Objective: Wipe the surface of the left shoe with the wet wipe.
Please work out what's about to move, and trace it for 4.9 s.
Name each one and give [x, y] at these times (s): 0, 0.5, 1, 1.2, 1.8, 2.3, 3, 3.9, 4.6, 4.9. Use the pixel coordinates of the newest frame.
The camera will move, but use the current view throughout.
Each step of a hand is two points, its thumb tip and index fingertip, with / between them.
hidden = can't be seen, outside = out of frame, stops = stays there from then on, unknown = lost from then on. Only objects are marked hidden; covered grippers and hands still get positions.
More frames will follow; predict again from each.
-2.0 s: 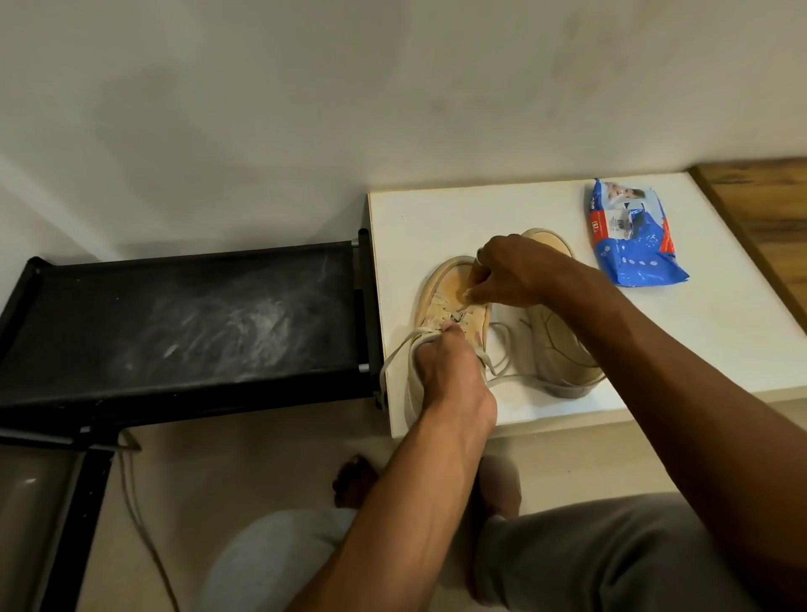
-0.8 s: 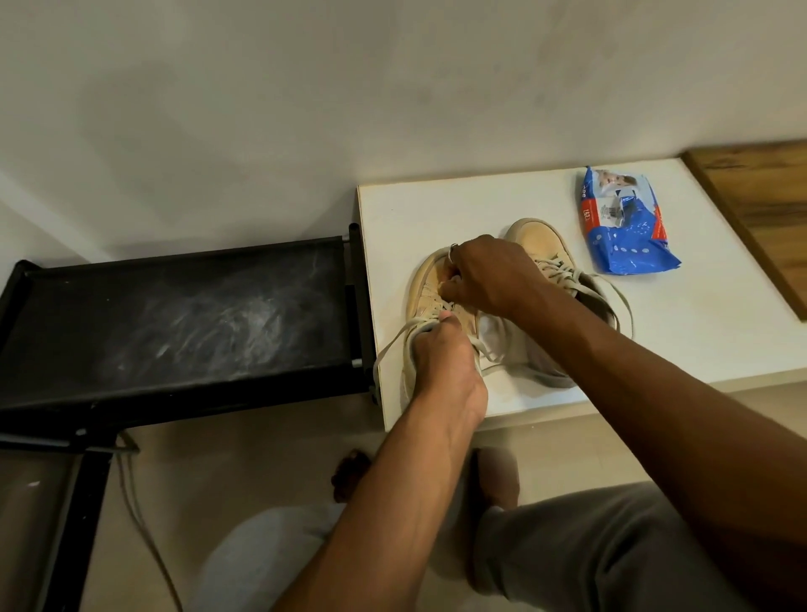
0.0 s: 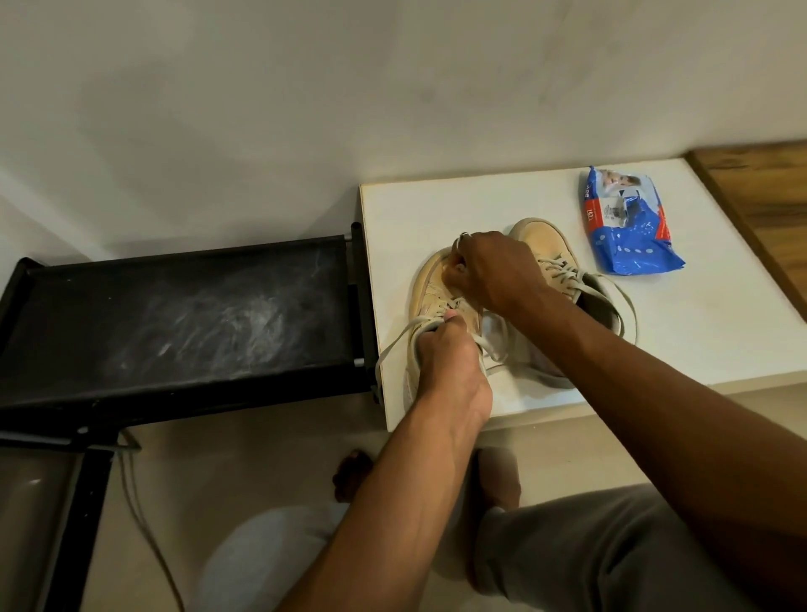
small folded wet wipe: hidden hidden hidden [462, 244] [470, 274] [459, 289] [461, 254] [453, 287] [442, 285] [453, 269]
left hand: [457, 314]/[460, 311] [456, 317]/[457, 311] [468, 316]/[467, 307] [459, 320]/[452, 305] [467, 309]/[458, 318] [450, 313]/[436, 317] [452, 311]/[438, 313] [467, 341]/[447, 324] [469, 353]/[452, 325] [476, 356]/[458, 324]
right hand: [451, 267]/[462, 272] [447, 291]/[459, 285] [453, 251]/[458, 257] [467, 235]/[469, 244] [469, 268]/[469, 268] [462, 288]/[462, 290] [467, 250]/[467, 248] [458, 282]/[457, 283] [443, 280]/[445, 285] [458, 266]/[457, 269]

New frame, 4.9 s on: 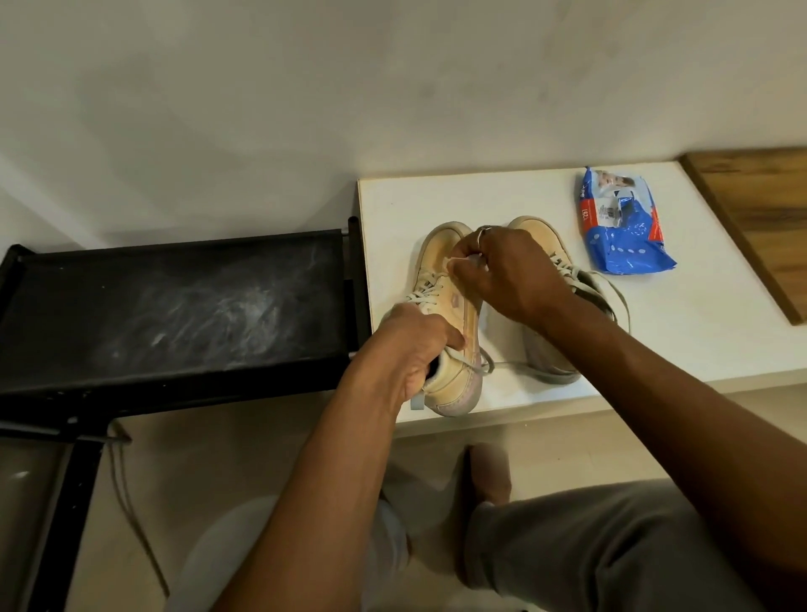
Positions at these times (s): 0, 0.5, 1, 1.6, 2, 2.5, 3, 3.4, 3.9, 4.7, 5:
small folded wet wipe: [449, 264] [447, 289] [441, 322] [443, 294] [448, 295] [443, 289] [433, 277] [433, 296] [441, 290] [439, 301] [432, 296]
left hand: [470, 350]/[453, 318] [472, 357]/[461, 318] [464, 359]/[456, 321] [467, 354]/[461, 315] [462, 339]/[448, 310] [459, 332]/[441, 308] [464, 333]/[443, 309] [458, 335]/[448, 305] stops
right hand: [455, 260]/[453, 264] [447, 283]/[444, 286] [443, 320]/[437, 318] [443, 289]/[444, 290] [451, 291]/[448, 282] [444, 302]/[442, 285] [437, 278]/[434, 269] [442, 290]/[440, 284] [444, 283]/[444, 277] [444, 290]/[441, 288] [434, 295]/[429, 291]

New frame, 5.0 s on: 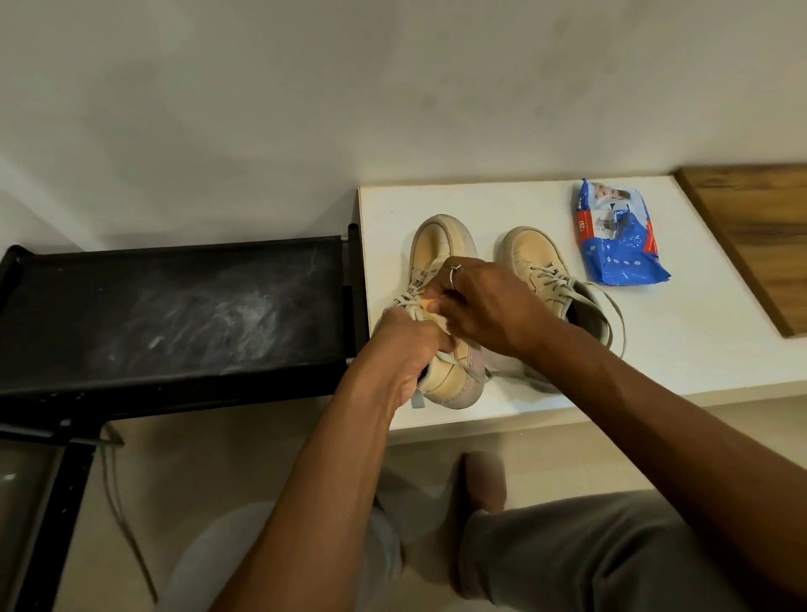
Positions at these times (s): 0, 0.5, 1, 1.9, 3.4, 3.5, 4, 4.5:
small folded wet wipe: [430, 304] [439, 284] [439, 303] [439, 300] [441, 327] [443, 341] [438, 352] [441, 339]
left hand: [456, 347]/[447, 317] [467, 343]/[449, 315] [460, 341]/[451, 313] [465, 342]/[452, 312] [432, 332]/[428, 315] [430, 320]/[428, 312] [422, 304]/[434, 308] [424, 304]/[437, 304]
right hand: [432, 303]/[427, 299] [443, 277]/[445, 273] [446, 312]/[428, 290] [442, 299]/[438, 287] [442, 322]/[442, 314] [445, 340]/[442, 331] [438, 350]/[434, 341] [442, 337]/[445, 329]

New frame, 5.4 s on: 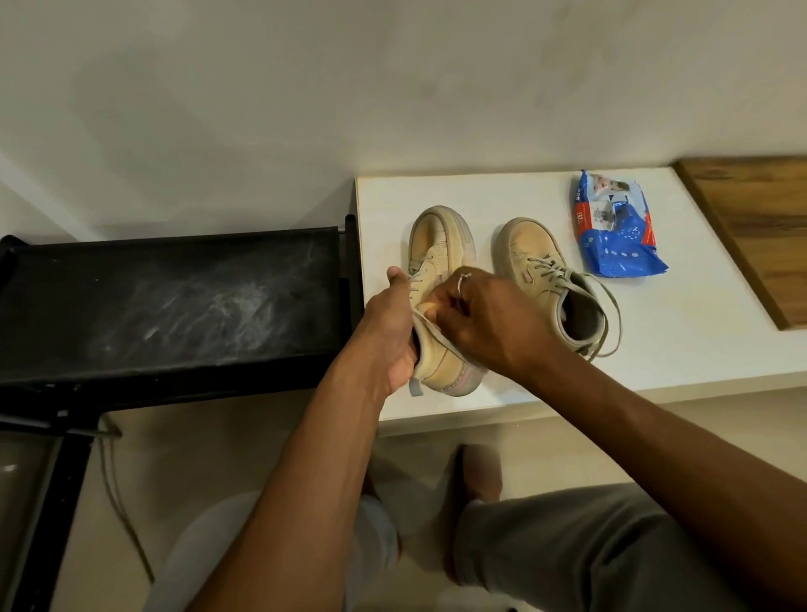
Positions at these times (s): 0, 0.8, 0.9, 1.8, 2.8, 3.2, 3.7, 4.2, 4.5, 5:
small folded wet wipe: [427, 310] [434, 315] [426, 338] [434, 330] [430, 312] [444, 298] [433, 273] [438, 286] [445, 319] [443, 277]
left hand: [389, 267]/[440, 287] [409, 329]/[437, 290] [407, 327]/[433, 293] [414, 317]/[447, 286] [415, 313]/[443, 286] [436, 296]/[429, 296] [426, 301]/[427, 300] [428, 300]/[427, 297] [421, 300]/[420, 298] [429, 301]/[428, 297]
right hand: [429, 309]/[429, 309] [431, 313]/[437, 318] [423, 340]/[425, 337] [434, 329]/[439, 329] [432, 311]/[441, 316] [446, 297]/[452, 301] [434, 268]/[438, 280] [444, 283]/[449, 282] [448, 314]/[450, 312] [448, 270]/[451, 263]

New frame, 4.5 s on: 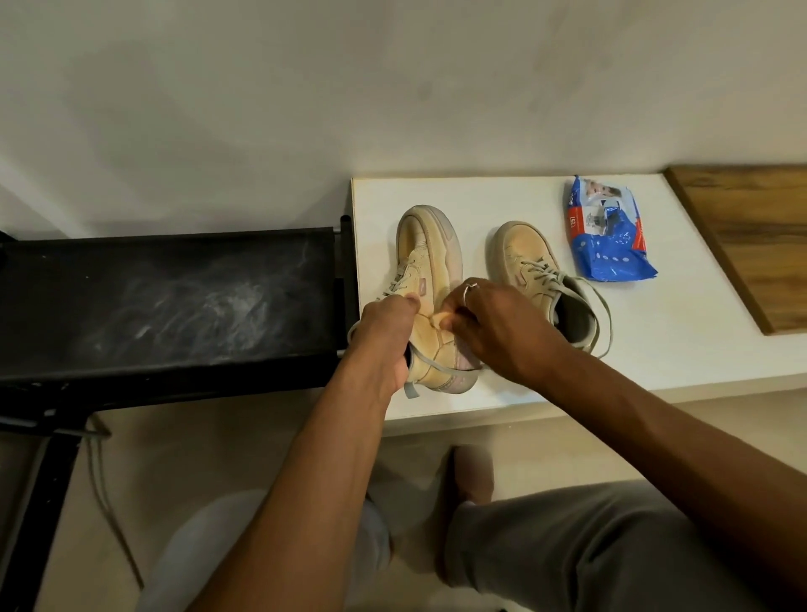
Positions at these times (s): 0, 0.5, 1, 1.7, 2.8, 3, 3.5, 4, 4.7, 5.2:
small folded wet wipe: [440, 321] [439, 279] [443, 325] [443, 330] [432, 221] [431, 216] [428, 214] [421, 212] [418, 204] [440, 241]
right hand: [443, 316]/[444, 313] [443, 271]/[446, 265] [445, 320]/[444, 316] [447, 321]/[437, 317] [445, 210]/[443, 218] [442, 208]/[440, 215] [438, 208]/[437, 213] [430, 204]/[430, 214] [429, 200]/[426, 206] [443, 231]/[454, 241]

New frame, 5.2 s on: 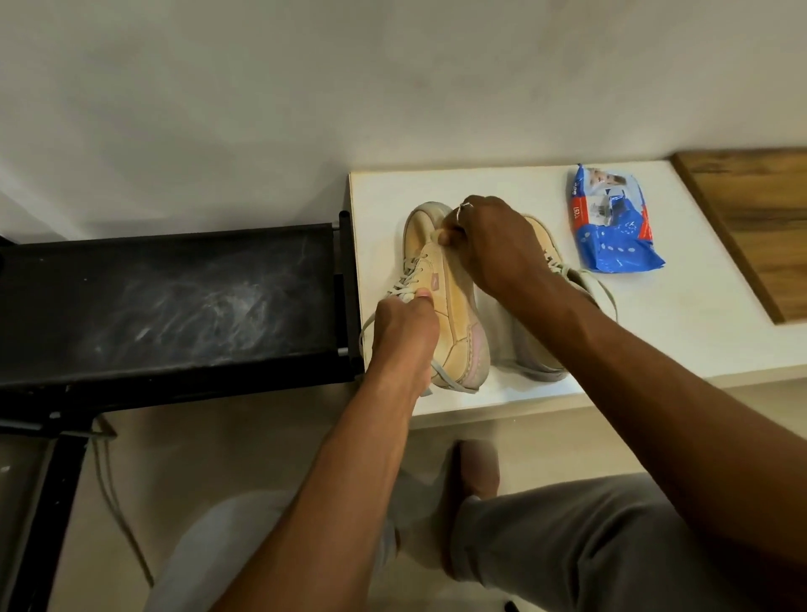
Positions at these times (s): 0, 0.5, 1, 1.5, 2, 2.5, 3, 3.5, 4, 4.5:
beige lace-up sneaker: [441, 297] [441, 324] [442, 332] [440, 316] [438, 304] [441, 311] [440, 312] [447, 311] [454, 309] [451, 305]
small folded wet wipe: [440, 236] [457, 270] [452, 270] [457, 258] [410, 237] [431, 227] [413, 273] [448, 230] [490, 189] [481, 204]
left hand: [424, 291]/[423, 290] [512, 315]/[478, 329] [413, 279]/[394, 319] [459, 275]/[419, 288] [450, 270]/[415, 261] [459, 287]/[414, 268] [461, 286]/[416, 267] [465, 293]/[422, 275] [469, 302]/[439, 271] [466, 299]/[440, 266]
right hand: [443, 225]/[455, 236] [459, 264]/[463, 269] [454, 265]/[459, 272] [459, 251]/[459, 263] [418, 236]/[420, 229] [438, 223]/[438, 222] [422, 269]/[421, 262] [453, 226]/[456, 224] [495, 179]/[494, 190] [496, 193]/[488, 191]

